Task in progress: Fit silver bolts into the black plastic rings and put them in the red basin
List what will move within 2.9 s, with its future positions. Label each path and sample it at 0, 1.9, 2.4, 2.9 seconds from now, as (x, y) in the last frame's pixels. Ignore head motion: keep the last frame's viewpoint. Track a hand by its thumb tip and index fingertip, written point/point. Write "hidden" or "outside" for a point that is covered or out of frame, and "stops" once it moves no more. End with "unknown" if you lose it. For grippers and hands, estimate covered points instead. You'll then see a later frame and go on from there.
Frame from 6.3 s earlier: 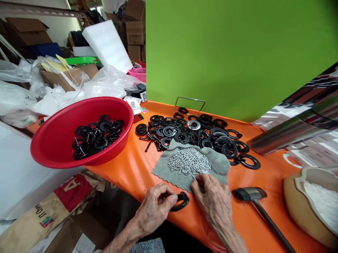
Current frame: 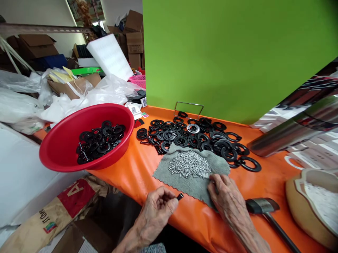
black plastic ring: hidden hidden (177, 204) (185, 208)
black plastic pin: (178, 197) hidden hidden (203, 211)
left hand: (180, 198)/(176, 203) (172, 133)/(174, 132) (180, 208)/(178, 192) (189, 222)/(189, 196)

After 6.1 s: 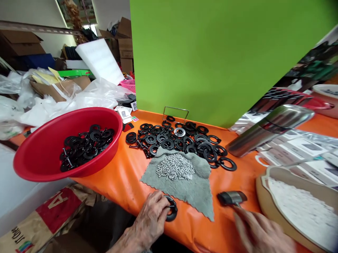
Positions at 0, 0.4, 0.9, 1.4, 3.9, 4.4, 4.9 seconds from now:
black plastic pin: (170, 207) (165, 200) (163, 200) (165, 202) hidden hidden hidden
black plastic pin: hidden hidden hidden hidden hidden (152, 179) (161, 191)
left hand: (166, 208)/(172, 212) (162, 201)/(164, 207) (162, 201)/(163, 207) (165, 200)/(164, 206) (145, 155)/(143, 151) (152, 184)/(152, 180) (162, 194)/(163, 192)

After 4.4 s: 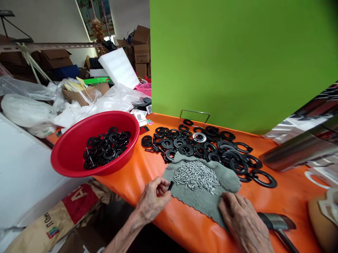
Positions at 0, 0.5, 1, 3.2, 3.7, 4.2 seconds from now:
black plastic pin: (171, 186) (182, 201) (186, 212) hidden hidden (215, 232)
left hand: (171, 193)/(171, 188) (184, 205)/(184, 203) (187, 209)/(191, 210) (182, 235)/(193, 210) (199, 240)/(189, 205) (206, 247)/(193, 215)
right hand: (221, 200)/(220, 200) (220, 207)/(217, 204) (205, 217)/(206, 217) unknown

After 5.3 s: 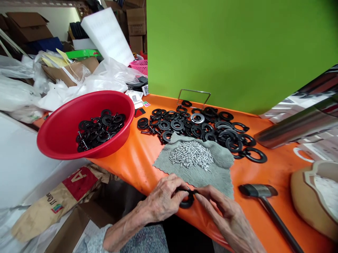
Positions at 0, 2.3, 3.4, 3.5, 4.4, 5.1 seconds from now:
black plastic pin: (190, 192) (187, 194) (185, 189) stops
small silver bolt: hidden hidden hidden hidden (203, 181) (191, 194)
left hand: (186, 192)/(191, 193) (181, 194)/(186, 202) (182, 188)/(183, 194) (182, 188)/(183, 195) (182, 191)/(181, 197) (180, 191)/(179, 197)

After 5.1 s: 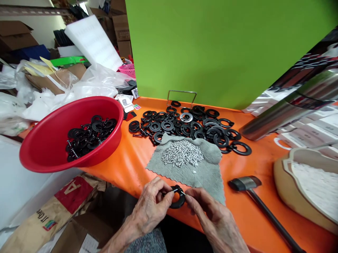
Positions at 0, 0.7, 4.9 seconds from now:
left hand: (172, 191)/(172, 198) (169, 193)/(174, 199) (107, 136)/(104, 127)
right hand: (187, 197)/(185, 196) (182, 200)/(177, 186) (241, 158)/(238, 157)

